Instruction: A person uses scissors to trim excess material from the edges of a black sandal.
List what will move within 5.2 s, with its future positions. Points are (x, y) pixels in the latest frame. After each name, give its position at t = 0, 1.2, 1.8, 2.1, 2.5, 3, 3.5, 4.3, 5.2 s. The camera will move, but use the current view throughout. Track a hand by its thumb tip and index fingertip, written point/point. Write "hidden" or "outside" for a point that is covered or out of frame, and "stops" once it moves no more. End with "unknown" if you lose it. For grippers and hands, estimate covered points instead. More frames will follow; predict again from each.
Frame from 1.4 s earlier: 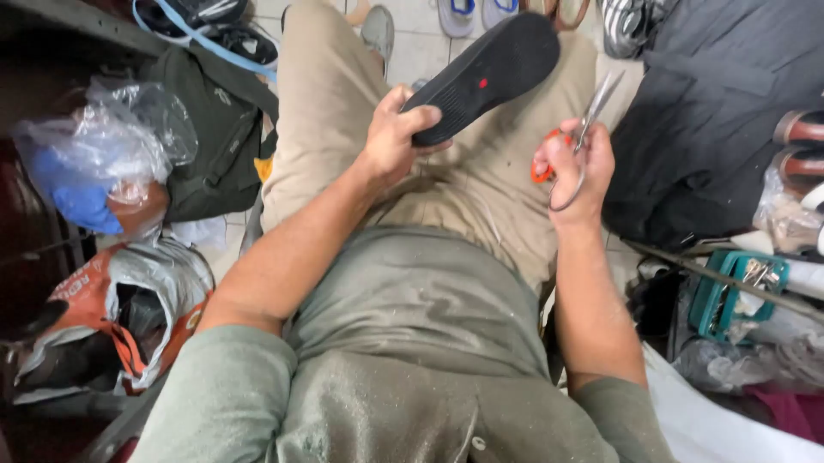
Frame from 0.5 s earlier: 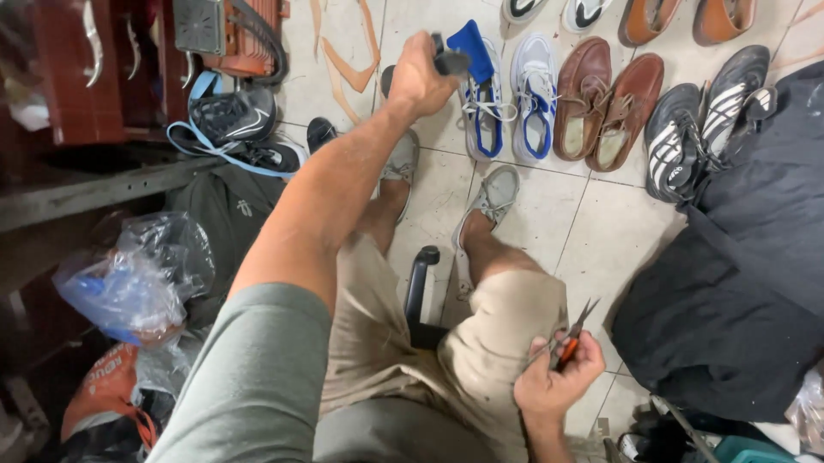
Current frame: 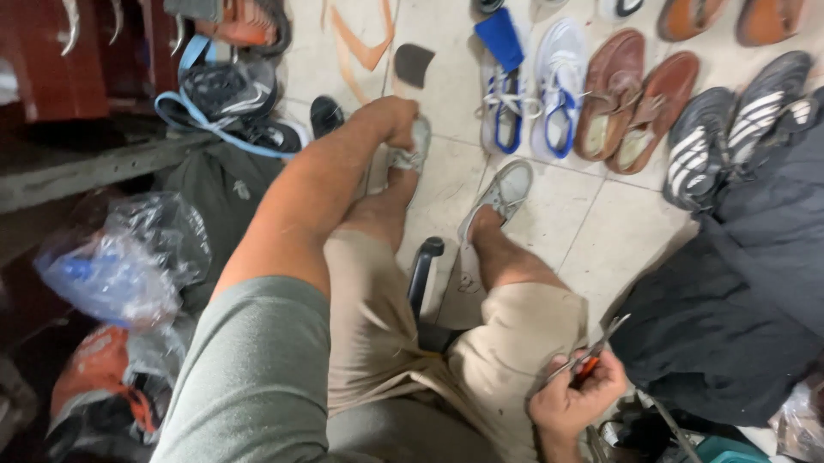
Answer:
orange-handled scissors: (592, 356) hidden (615, 407) (576, 434) outside outside outside outside outside
black sandal: (326, 116) (329, 140) (364, 152) (284, 182) (416, 390) outside (502, 406) (471, 392) (421, 387)
left hand: (410, 153)/(409, 121) (360, 198)/(349, 180) (326, 156)/(319, 155) (214, 316)/(175, 325) outside outside (372, 458)/(362, 459) (331, 461)/(334, 462) outside
right hand: (573, 368)/(603, 355) (474, 190)/(457, 192) (592, 417)/(619, 415) (548, 405)/(597, 428) outside outside outside outside outside

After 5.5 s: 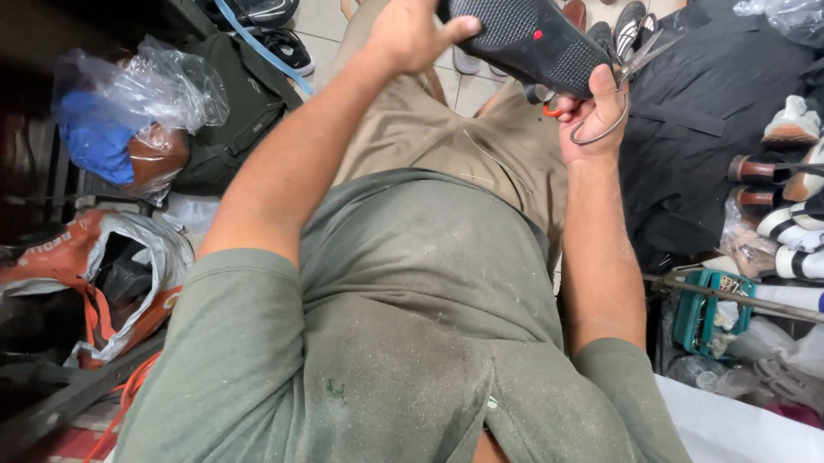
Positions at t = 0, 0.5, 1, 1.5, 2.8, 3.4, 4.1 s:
orange-handled scissors: (618, 75) (650, 56) (652, 66) (634, 90) (612, 146) (575, 179) (559, 165)
black sandal: (528, 41) (545, 30) (543, 32) (526, 54) (492, 102) (489, 107) (488, 107)
left hand: (478, 22)/outside (458, 30)/(446, 26) (462, 31)/(461, 17) (465, 46)/(460, 3) (521, 143)/(548, 117) (514, 138)/(530, 135) (524, 139)/(519, 144)
right hand: (600, 70)/(598, 69) (608, 66)/(652, 27) (610, 66)/(646, 45) (581, 94)/(627, 71) (595, 145)/(607, 129) (561, 194)/(585, 173) (582, 179)/(575, 162)

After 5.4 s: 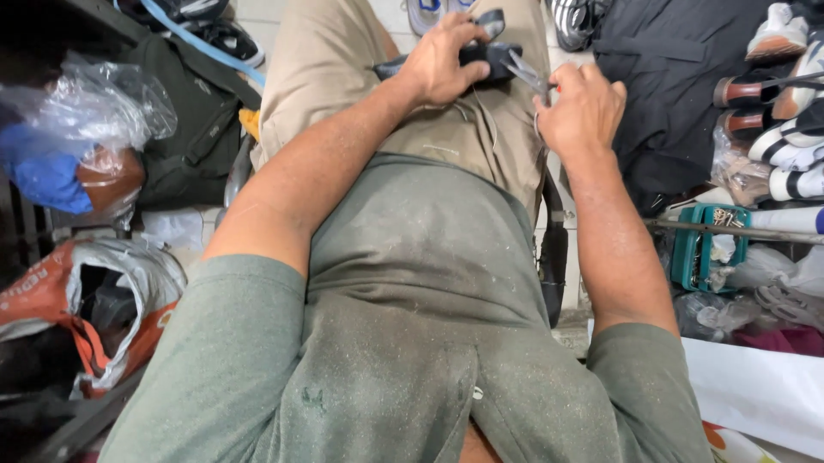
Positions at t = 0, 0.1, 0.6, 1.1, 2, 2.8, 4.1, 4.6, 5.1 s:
orange-handled scissors: (536, 82) (533, 77) (529, 67) (529, 62) (552, 55) (549, 93) (554, 98) (528, 110) (544, 112)
black sandal: (466, 62) (463, 63) (465, 62) (468, 61) (464, 61) (469, 98) (456, 98) (441, 73) (414, 69)
left hand: (485, 69)/(486, 37) (482, 56)/(482, 41) (477, 40)/(478, 47) (488, 36)/(482, 46) (417, 88)/(409, 66) (478, 80)/(480, 59) (446, 80)/(445, 70) (458, 98)/(434, 84) (484, 78)/(471, 84)
right hand: (537, 98)/(553, 83) (540, 94)/(554, 79) (561, 85)/(557, 70) (557, 82)/(555, 66) (528, 58)/(537, 51) (523, 97)/(534, 92) (521, 112)/(544, 88) (504, 122)/(515, 99) (516, 120)/(533, 103)

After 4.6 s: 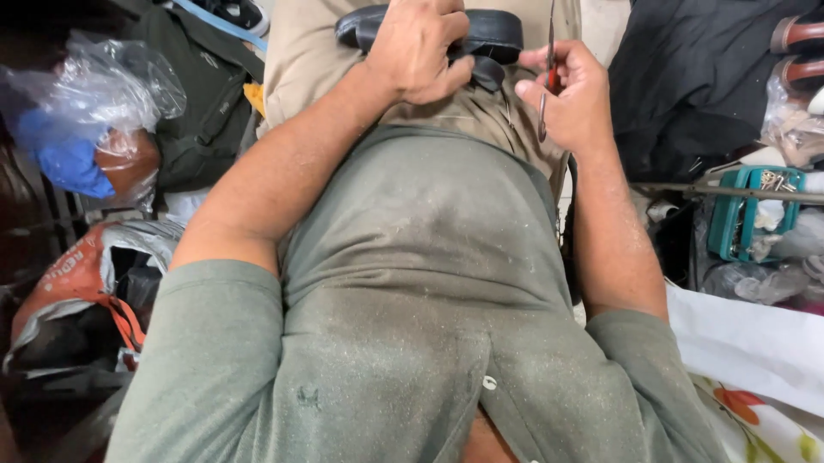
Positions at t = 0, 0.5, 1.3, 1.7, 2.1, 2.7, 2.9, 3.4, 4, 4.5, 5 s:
orange-handled scissors: (550, 71) (568, 71) (539, 67) (530, 60) (549, 24) (508, 55) (511, 72) (525, 84) (513, 79) (526, 64) (520, 58)
black sandal: (451, 33) (422, 30) (422, 34) (420, 31) (442, 34) (428, 42) (426, 48) (431, 52) stops
left hand: (470, 61)/(443, 47) (500, 36)/(486, 43) (508, 12)/(490, 8) (508, 13)/(493, 4) outside (467, 48)/(470, 43) (468, 91)/(461, 70) (473, 70)/(464, 72) (470, 66)/(461, 70) (446, 85)/(439, 83) (465, 66)/(445, 56)
right hand: (522, 86)/(535, 58) (536, 83)/(555, 62) (525, 90)/(549, 67) (532, 77)/(560, 68) (525, 53)/(550, 26) (484, 61)/(508, 52) (487, 88)/(509, 73) (530, 98)/(545, 82) (569, 86)/(550, 96) (504, 82)/(521, 60) (500, 84)/(517, 56)

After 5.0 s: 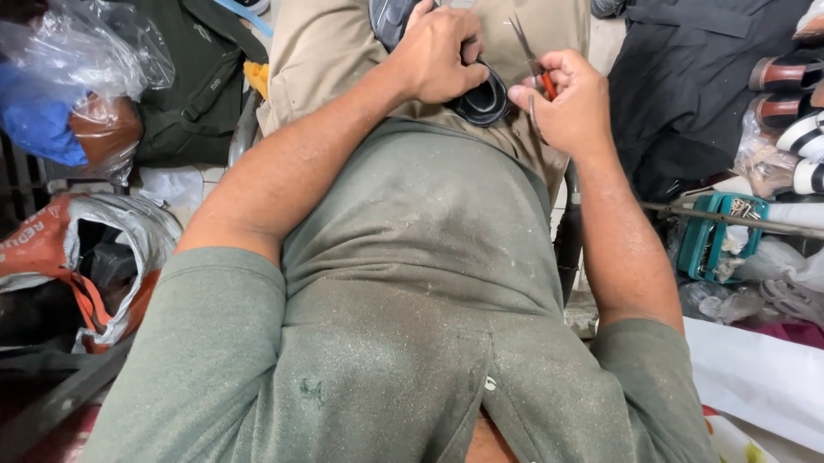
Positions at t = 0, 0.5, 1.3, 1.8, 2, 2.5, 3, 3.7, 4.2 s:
orange-handled scissors: (536, 69) (548, 88) (532, 94) (516, 97) (503, 99) (525, 84) (520, 109) stops
black sandal: (444, 59) (445, 55) (446, 55) (443, 68) (443, 60) (452, 58) (457, 50) (465, 52) (472, 53)
left hand: (480, 71)/(462, 59) (456, 58)/(474, 63) (465, 59)/(478, 59) (454, 88)/(457, 62) (442, 82)/(451, 60) (440, 38)/outside (427, 15)/outside (452, 4)/outside outside
right hand: (514, 93)/(533, 68) (530, 112)/(551, 84) (560, 106)/(560, 106) (485, 123)/(505, 91) (469, 120)/(494, 96) (498, 94)/(522, 80) (494, 117)/(528, 101) (486, 134)/(519, 103) (490, 130)/(520, 98)

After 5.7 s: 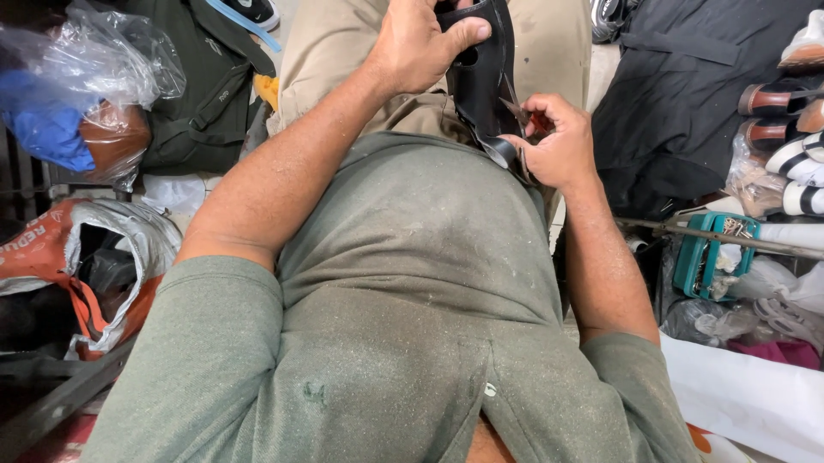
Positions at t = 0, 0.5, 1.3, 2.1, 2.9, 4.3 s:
left hand: (482, 27)/(461, 19) (483, 27)/(462, 15) (486, 23)/(464, 14) (483, 27)/(429, 39) (484, 27)/(436, 33) (461, 10)/(420, 22)

